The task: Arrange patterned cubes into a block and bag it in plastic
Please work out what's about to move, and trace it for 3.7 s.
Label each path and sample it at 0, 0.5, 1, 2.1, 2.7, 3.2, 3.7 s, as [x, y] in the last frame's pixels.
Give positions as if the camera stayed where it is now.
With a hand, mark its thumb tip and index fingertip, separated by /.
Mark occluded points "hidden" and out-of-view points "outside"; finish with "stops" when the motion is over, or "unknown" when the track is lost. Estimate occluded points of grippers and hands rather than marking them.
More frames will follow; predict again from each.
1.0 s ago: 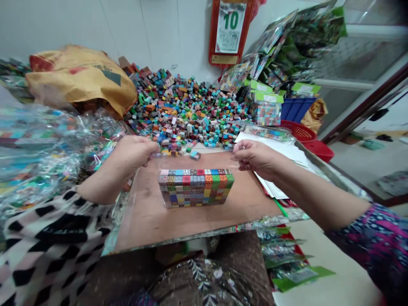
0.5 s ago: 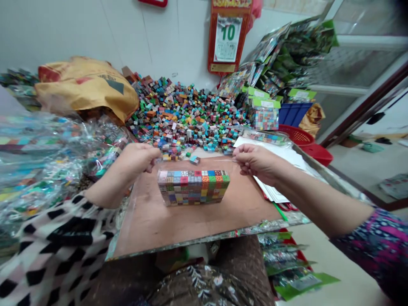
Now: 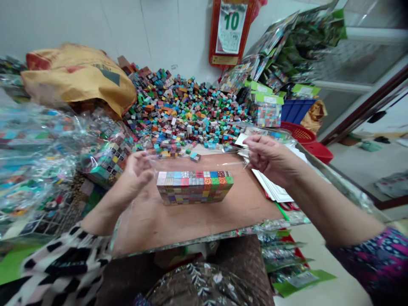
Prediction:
left hand: [158, 166]/[150, 156] [174, 178]/[171, 171] [163, 168]/[173, 171] [161, 171]/[166, 175] [161, 171]/[165, 175] [155, 175]/[162, 180] unknown
right hand: [245, 148]/[248, 146] [217, 179]/[218, 172] [224, 166]/[222, 168] [211, 198]/[208, 190] [210, 200]/[209, 186] [218, 187]/[216, 165] [217, 193]/[213, 157]

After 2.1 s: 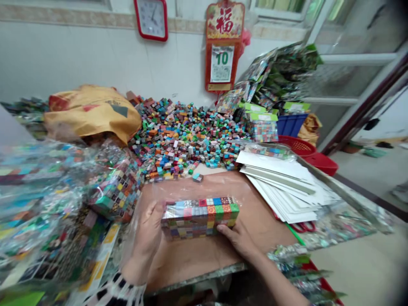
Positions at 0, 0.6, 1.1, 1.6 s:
block of patterned cubes in a clear bag: [200, 218] [197, 215] [196, 214] [196, 208]
right hand: [218, 224]/[214, 215] [218, 227]/[215, 209] [224, 215]/[220, 188] [223, 222]/[217, 181]

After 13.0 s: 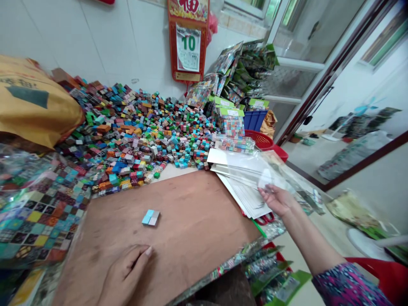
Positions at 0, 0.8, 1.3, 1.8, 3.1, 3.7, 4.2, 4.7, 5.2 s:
small blue and pink four-cube square: [151, 218] [151, 218] [151, 218] [151, 218] [140, 207] [136, 209] stops
left hand: [150, 252]/[152, 255] [152, 251]/[153, 254] [146, 248]/[147, 249] [148, 245]/[147, 246] [149, 204]/[142, 204] [123, 198]/[124, 198] [123, 202]/[124, 198] [113, 191]/[112, 189] [106, 182]/[106, 175]

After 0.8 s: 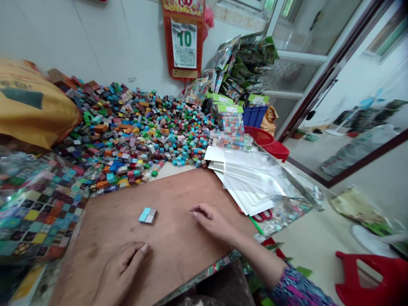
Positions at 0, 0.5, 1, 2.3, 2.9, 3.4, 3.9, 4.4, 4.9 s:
small blue and pink four-cube square: [148, 215] [148, 215] [148, 215] [137, 205] [133, 207] stops
left hand: [147, 248]/[149, 251] [141, 245]/[143, 246] [143, 242]/[143, 243] [146, 202]/[139, 203] [121, 197]/[122, 196] [121, 200]/[121, 197] [110, 190]/[110, 188] [104, 181]/[104, 175] [103, 175]/[98, 170]
right hand: [194, 213]/[191, 213] [182, 217]/[175, 215] [180, 220]/[174, 217] [177, 221]/[175, 221] [163, 167]/[167, 163] [161, 169]/[161, 166] stops

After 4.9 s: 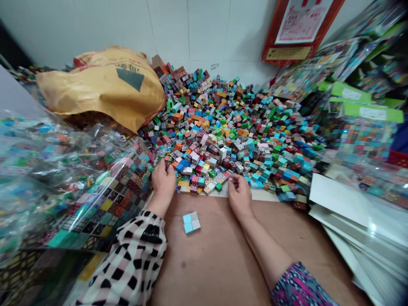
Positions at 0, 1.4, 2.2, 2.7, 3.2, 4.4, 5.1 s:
bunch of loose patterned cubes: hidden [199, 171] [200, 185] [210, 227] [208, 237] [219, 240] [226, 247]
left hand: [170, 165]/[166, 158] [182, 158]/[179, 156] [190, 160]/[190, 157] [211, 189]/[219, 188] [208, 192]/[217, 189] [235, 211]/[249, 207] [236, 211]/[246, 204]
right hand: [231, 181]/[229, 177] [215, 149]/[215, 152] [209, 160]/[211, 151] [223, 203]/[216, 191] [217, 229]/[211, 201] outside/[200, 247] outside/[199, 276]

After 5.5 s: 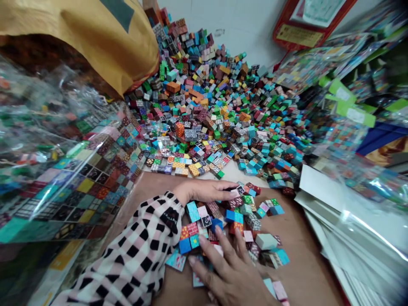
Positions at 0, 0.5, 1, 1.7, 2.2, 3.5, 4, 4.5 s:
bunch of loose patterned cubes: [224, 229] [222, 231] [223, 230] [220, 227] [222, 227] [229, 217] stops
left hand: [241, 200]/[245, 191] [241, 204]/[248, 192] [238, 203]/[245, 200] [231, 170]/[242, 182] [228, 167]/[240, 179] [227, 167]/[236, 174] [228, 170]/[238, 176] [229, 171]/[237, 177]
right hand: outside/[190, 261] [229, 277]/[230, 235] [214, 281]/[207, 240] [209, 272]/[219, 218] [206, 240]/[209, 196] [188, 270]/[191, 213] outside/[178, 237] [179, 283]/[179, 229]

